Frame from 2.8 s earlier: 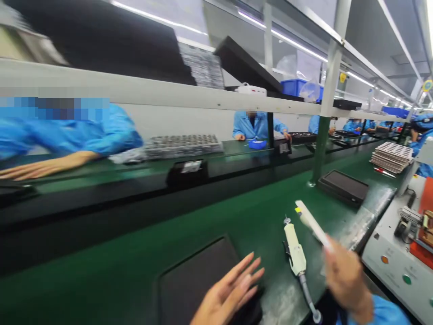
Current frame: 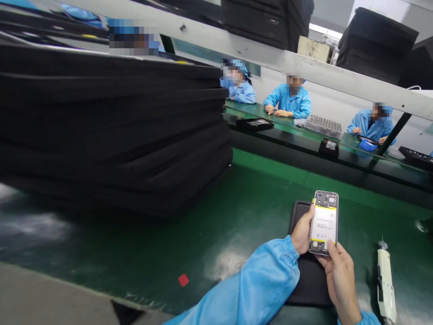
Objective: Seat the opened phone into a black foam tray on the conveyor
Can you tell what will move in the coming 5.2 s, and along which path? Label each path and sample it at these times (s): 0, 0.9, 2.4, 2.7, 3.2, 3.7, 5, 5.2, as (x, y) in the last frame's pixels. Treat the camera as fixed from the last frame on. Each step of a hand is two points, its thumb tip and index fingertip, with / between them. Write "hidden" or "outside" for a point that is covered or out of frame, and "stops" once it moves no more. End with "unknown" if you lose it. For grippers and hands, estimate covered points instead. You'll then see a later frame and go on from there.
opened smartphone with yellow tab: (324, 223) (300, 229) (307, 237) stops
left hand: (315, 204)/(331, 211) (293, 202)/(295, 197) (296, 225)/(300, 214) (303, 229)/(308, 220) (319, 223)/(321, 215) (318, 222)/(321, 222) (305, 215)/(314, 208) (303, 215)/(311, 208)
right hand: (332, 240)/(323, 234) (285, 252)/(292, 236) (323, 257)/(315, 236) stops

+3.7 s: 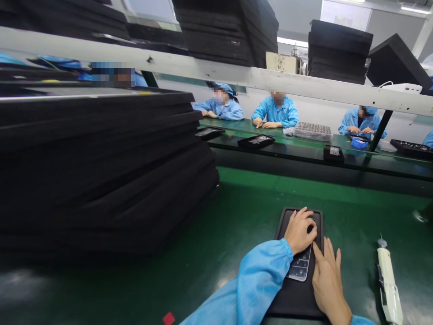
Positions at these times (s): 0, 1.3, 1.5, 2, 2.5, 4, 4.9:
left hand: (314, 230)/(317, 229) (300, 224)/(309, 216) (298, 224)/(306, 216) (293, 226)/(302, 220) (288, 230)/(301, 215) (299, 245)/(297, 223) (287, 235)/(297, 225)

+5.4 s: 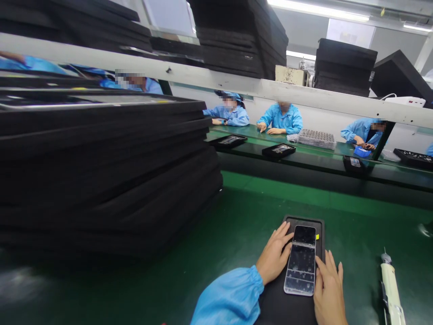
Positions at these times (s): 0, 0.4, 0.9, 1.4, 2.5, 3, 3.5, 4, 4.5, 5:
opened smartphone with yellow tab: (302, 259) (302, 259) (303, 259) (315, 250) (318, 252) (316, 251) (316, 252) (313, 251) stops
small black foam tray: (298, 272) (298, 272) (299, 271) (309, 262) (312, 259) stops
left hand: (289, 243)/(296, 232) (290, 242)/(297, 234) (295, 245)/(296, 232) (300, 257)/(300, 233) (302, 279)/(306, 247) (300, 277)/(304, 249) (298, 281)/(306, 250) (299, 281)/(307, 253) (303, 274)/(305, 248) (303, 270)/(305, 246)
right hand: (320, 275)/(313, 258) (319, 273)/(312, 264) (322, 271)/(314, 271) (333, 265)/(331, 266) (318, 271)/(323, 260) (320, 269)/(323, 260) stops

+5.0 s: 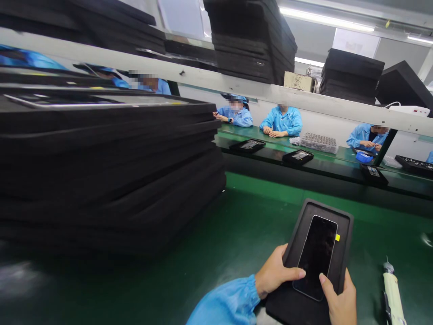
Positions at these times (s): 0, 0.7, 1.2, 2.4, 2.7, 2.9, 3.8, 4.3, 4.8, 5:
opened smartphone with yellow tab: (316, 257) (316, 257) (315, 258) hidden hidden hidden (324, 247) (302, 244) (299, 246) (300, 249)
small black foam tray: (314, 265) (313, 264) (313, 265) hidden hidden hidden (322, 262) stops

